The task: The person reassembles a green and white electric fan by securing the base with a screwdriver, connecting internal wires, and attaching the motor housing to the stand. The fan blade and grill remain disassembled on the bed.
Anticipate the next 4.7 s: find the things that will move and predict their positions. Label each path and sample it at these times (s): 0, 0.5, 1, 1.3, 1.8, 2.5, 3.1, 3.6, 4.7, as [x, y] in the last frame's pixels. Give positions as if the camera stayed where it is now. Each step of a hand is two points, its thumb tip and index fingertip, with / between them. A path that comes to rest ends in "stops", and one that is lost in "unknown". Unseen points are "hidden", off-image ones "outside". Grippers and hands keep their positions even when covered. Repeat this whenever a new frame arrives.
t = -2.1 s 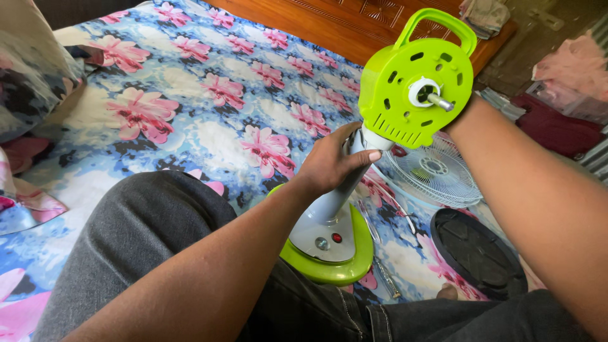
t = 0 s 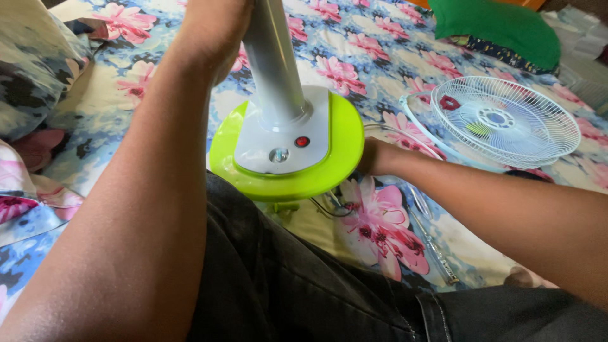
green and white fan body: [274, 66] [378, 102] [401, 128] [400, 137] [392, 128] [375, 111] [370, 116] [378, 120] [382, 118]
silver screwdriver: [435, 251] [435, 251] [435, 251] [435, 251] [435, 251] [435, 251] [449, 142] [443, 138] [457, 139]
small metal screw: hidden hidden [492, 116] [463, 122] [446, 107] [427, 92] [427, 92] [435, 105] [439, 105]
left hand: outside [398, 74]/[403, 52] [420, 103]/[413, 80] [426, 110]/[407, 90] [415, 101]/[401, 79] [392, 78]/[378, 54] [387, 90]/[367, 81] [392, 95]/[373, 84] [397, 92]/[379, 80]
right hand: [344, 163]/[337, 156] [456, 135]/[450, 131] [458, 122]/[451, 113] [434, 125]/[428, 116] [432, 111]/[423, 110] [435, 188]/[436, 201] [460, 157]/[453, 152] [456, 155]/[456, 142] [462, 155]/[468, 133]

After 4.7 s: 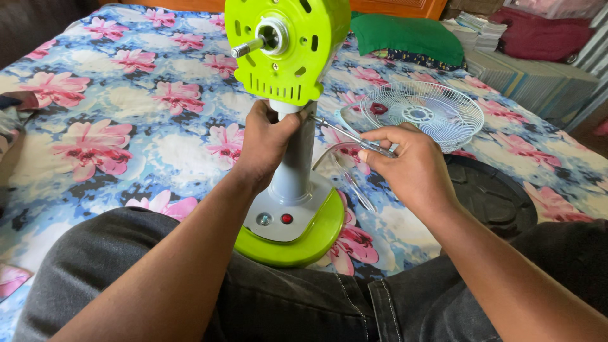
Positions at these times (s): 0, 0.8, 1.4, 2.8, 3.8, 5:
left hand: [300, 113]/[288, 106] [305, 116]/[293, 106] [304, 119]/[297, 107] [306, 126]/[301, 111] [304, 126]/[298, 109] [308, 127]/[303, 109]
right hand: [364, 157]/[366, 138] [371, 149]/[371, 167] [370, 157]/[371, 156] [373, 146]/[369, 162] [371, 139]/[370, 156] [367, 140]/[367, 160]

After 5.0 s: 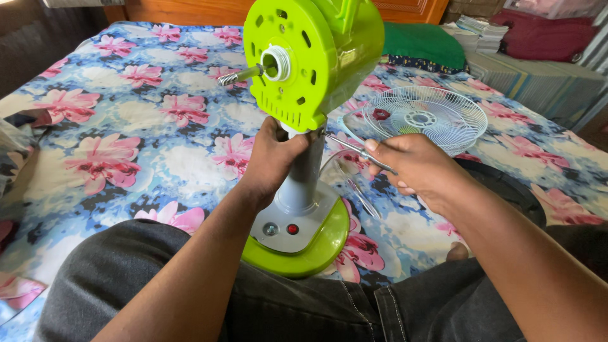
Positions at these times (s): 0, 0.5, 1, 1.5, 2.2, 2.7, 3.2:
right hand: [366, 147]/[368, 167] [362, 159]/[365, 162] [361, 149]/[364, 166] [365, 162]/[362, 171] [362, 165]/[366, 154] [360, 162]/[365, 152] [359, 148]/[351, 165]

